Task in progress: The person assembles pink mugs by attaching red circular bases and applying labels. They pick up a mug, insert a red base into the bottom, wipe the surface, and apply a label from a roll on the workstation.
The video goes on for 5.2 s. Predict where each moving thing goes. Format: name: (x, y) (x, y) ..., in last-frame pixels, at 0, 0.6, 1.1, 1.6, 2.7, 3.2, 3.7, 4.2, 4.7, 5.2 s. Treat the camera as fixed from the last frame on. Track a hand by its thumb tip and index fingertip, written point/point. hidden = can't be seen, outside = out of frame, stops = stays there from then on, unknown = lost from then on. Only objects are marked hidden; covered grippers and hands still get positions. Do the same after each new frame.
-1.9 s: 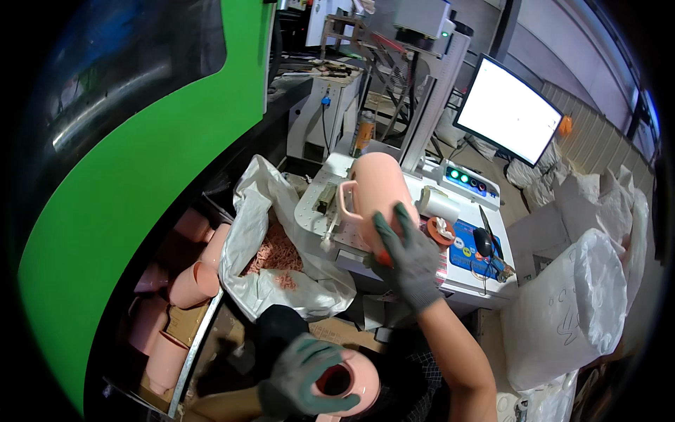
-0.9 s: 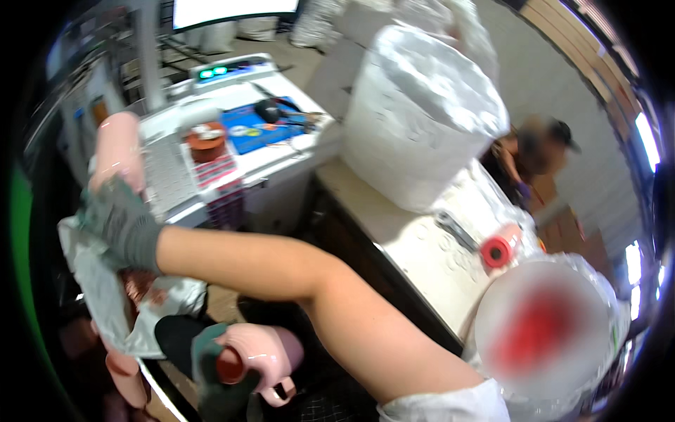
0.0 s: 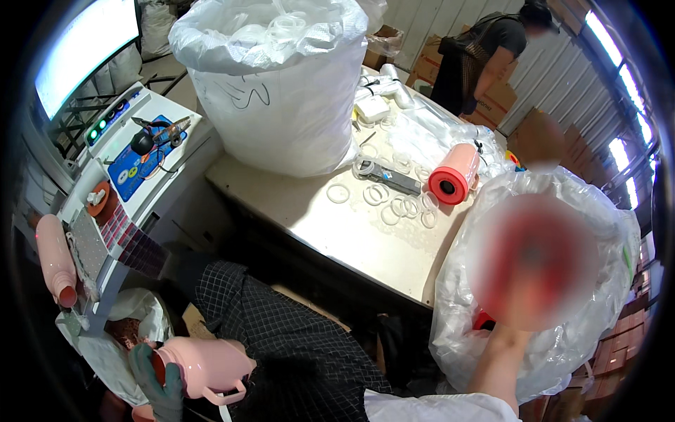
pink mug with handle: (204, 367) (178, 347) (194, 352) (228, 361) hidden hidden (362, 147) stops
pink mug with handle: outside outside outside outside outside (117, 411) (120, 372) (170, 374) (186, 376) (198, 370)
red circular base: hidden (191, 274) (170, 326) (209, 308) hidden hidden (359, 168) stops
left hand: (171, 369)/(148, 348) (156, 374)/(164, 364) (173, 381)/(178, 365) (163, 374)/(145, 364) outside (196, 415)/(190, 410) (166, 351)/(157, 335) (204, 361)/(170, 340) (250, 327)/(223, 302) (261, 325)/(231, 285)
right hand: (538, 229)/(548, 233) (244, 262)/(235, 245) (223, 331)/(207, 297) (246, 304)/(235, 298) (316, 166)/(311, 157) (176, 376)/(157, 347) (243, 357)/(218, 323) (260, 341)/(245, 340) (254, 326)/(241, 317) (258, 320)/(242, 311)

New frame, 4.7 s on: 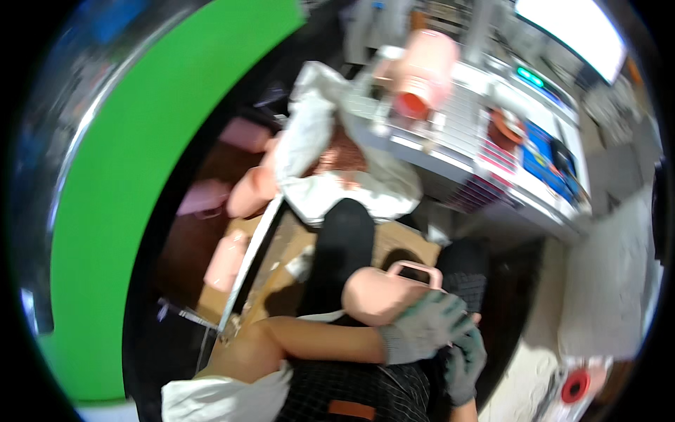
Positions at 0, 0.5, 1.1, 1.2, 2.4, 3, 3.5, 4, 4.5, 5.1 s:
pink mug with handle: (388, 298) (385, 295) (395, 311) (382, 314) (418, 291) (415, 284) (405, 303) (415, 324) (385, 316) (387, 304)
left hand: (444, 340)/(470, 314) (443, 346)/(478, 310) (391, 358)/(428, 310) (373, 350)/(409, 305) (396, 326)/(410, 306) (397, 298)/(411, 286) (399, 303)/(405, 289) (407, 372)/(424, 356) (337, 233)/(336, 215) (341, 217)/(342, 200)
right hand: (447, 346)/(454, 332) (447, 342)/(454, 326) (417, 231)/(442, 190) (417, 233)/(439, 202) (394, 317)/(407, 288) (385, 318)/(402, 306) (386, 324)/(400, 317) (436, 379)/(465, 352) (381, 377)/(425, 347) (441, 350)/(414, 344)

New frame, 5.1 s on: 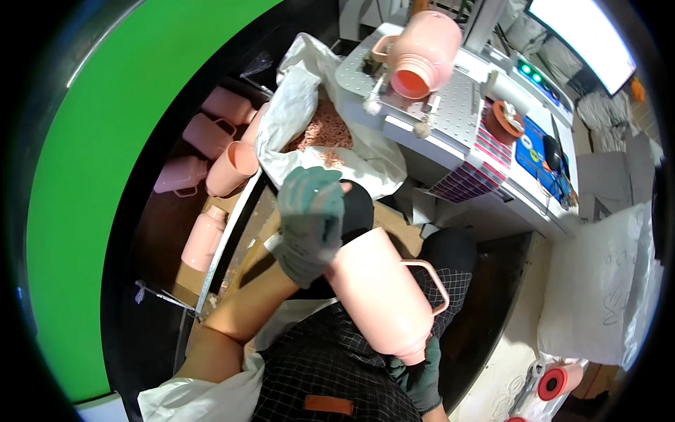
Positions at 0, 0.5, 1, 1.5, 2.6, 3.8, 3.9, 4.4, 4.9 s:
pink mug with handle: (424, 53) (424, 53) (424, 53) (424, 53) (414, 37) (377, 300) (375, 302) (402, 316) (412, 275)
pink mug with handle: (382, 293) (387, 290) (472, 295) (474, 297) (526, 225) (400, 45) stops
red and white barcode label: hidden hidden hidden (477, 186) (518, 172) hidden hidden hidden hidden
left hand: (336, 203)/(338, 184) (365, 223)/(374, 212) (473, 167)/(475, 152) (469, 188)/(467, 183) (400, 98)/(424, 89) (321, 257)/(334, 211) (324, 252)/(336, 208) (345, 251)/(366, 214) (327, 195)/(334, 208)
right hand: (435, 337)/(406, 331) (431, 341)/(408, 334) (439, 353)/(486, 342) (437, 351)/(485, 343) (497, 298)/(549, 286) (442, 254)/(488, 232) (466, 285)/(507, 273) outside (540, 384)/(542, 380)

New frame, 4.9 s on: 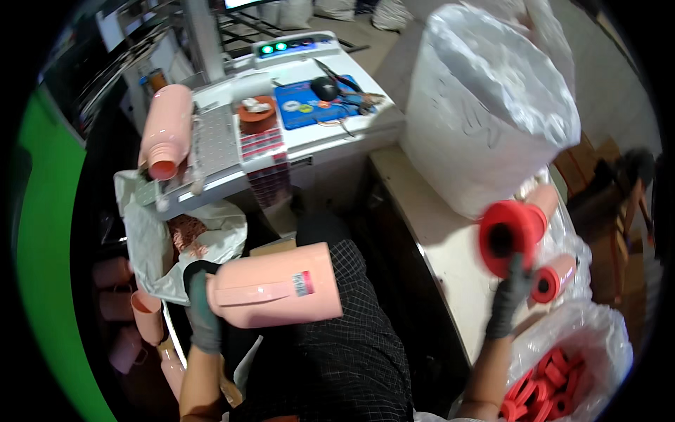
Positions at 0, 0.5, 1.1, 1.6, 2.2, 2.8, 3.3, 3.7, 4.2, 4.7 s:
pink mug with handle: (276, 286) (293, 298) (289, 317) (302, 297) hidden hidden hidden (573, 217) stops
pink mug with handle: (148, 315) (148, 315) (148, 315) (148, 315) (148, 315) (148, 335) (219, 308) (277, 312) (266, 306) (242, 312)
red circular base: (506, 238) (329, 271) (359, 301) (359, 281) hidden hidden hidden hidden hidden hidden
left hand: (198, 274)/(210, 280) (242, 306)/(251, 297) (221, 310)/(228, 308) (225, 305)/(231, 300) (276, 309)/(247, 277) (158, 329)/(155, 325) (199, 324)/(194, 308) (320, 336)/(301, 282) (337, 318)/(328, 265) (292, 328)/(263, 282)
right hand: (512, 259)/(513, 252) (328, 310)/(332, 265) (430, 244)/(373, 218) (367, 298)/(370, 254) (472, 264)/(461, 251) (372, 221)/(366, 205) (274, 323)/(280, 231) (313, 327)/(311, 288) (336, 324)/(333, 310) (343, 277)/(342, 269)

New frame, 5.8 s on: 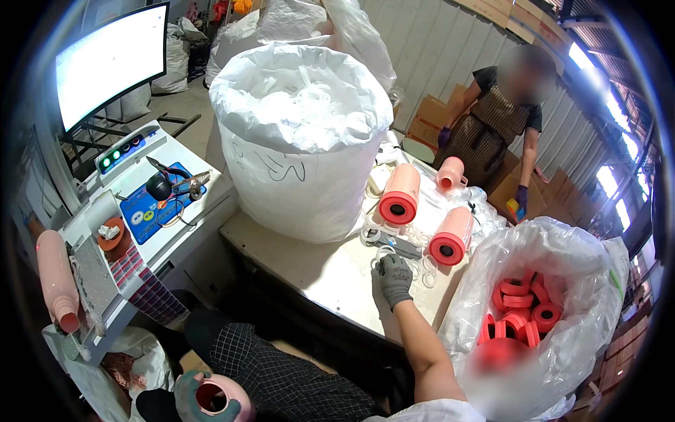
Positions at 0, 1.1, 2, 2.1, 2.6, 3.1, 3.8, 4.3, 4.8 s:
pink mug with handle: (58, 279) (58, 279) (58, 279) (58, 279) (58, 279) (58, 279) (58, 279) (58, 279) (81, 344)
pink mug with handle: (219, 399) (185, 394) (201, 403) (205, 402) (235, 350) (235, 327) (232, 335) (237, 326) (137, 285)
red and white barcode label: hidden hidden hidden hidden hidden hidden (201, 331) (228, 288) (113, 269)
left hand: (232, 400)/(199, 376) (214, 407)/(203, 394) (216, 403)/(209, 388) (220, 399)/(207, 381) (178, 336)/(165, 325) (153, 274)/(147, 274) (195, 334)/(196, 334) (134, 354)/(106, 341) (112, 394)/(90, 382)
right hand: (380, 267)/(384, 263) outside/(223, 407) outside/(234, 414) (242, 420)/(241, 409) (302, 359)/(295, 333) (291, 373)/(291, 322) (287, 382)/(281, 341) (300, 344)/(299, 313) (197, 323)/(182, 277)

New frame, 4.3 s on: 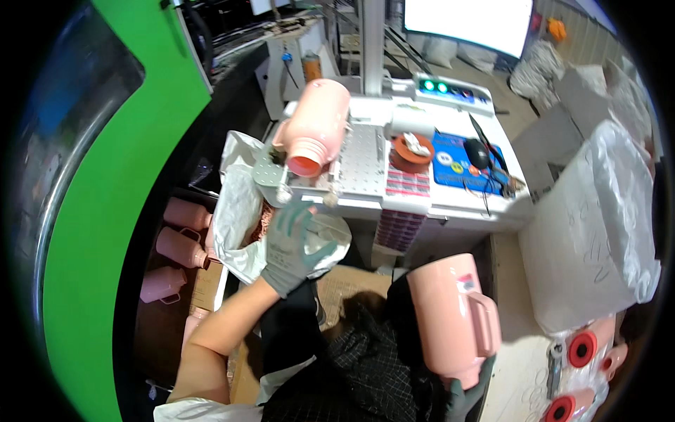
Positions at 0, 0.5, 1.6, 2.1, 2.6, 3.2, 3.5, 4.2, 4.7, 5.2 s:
pink mug with handle: (315, 124) (288, 194) (270, 333) (345, 342) (370, 359) (361, 365) (361, 364) (354, 360) (353, 365) (357, 368)
pink mug with handle: (450, 319) (434, 219) (310, 135) stops
red and white barcode label: (466, 283) (406, 179) hidden hidden hidden hidden hidden hidden hidden hidden
left hand: (334, 243)/(321, 211) (281, 256)/(272, 231) (264, 335)/(249, 297) (291, 337)/(288, 306) (346, 336)/(353, 323) (362, 333)/(367, 324) (353, 329)/(360, 312) (396, 346)/(398, 331) (399, 335)/(400, 323) (352, 326)/(356, 308)
right hand: (461, 373)/(484, 351) (436, 291)/(477, 255) (323, 216)/(338, 186) (367, 384)/(366, 367) (422, 348)/(389, 342) (401, 383)/(394, 368) (378, 396)/(377, 384) (354, 393)/(363, 380) (352, 391)/(364, 382) (349, 398)/(357, 383)

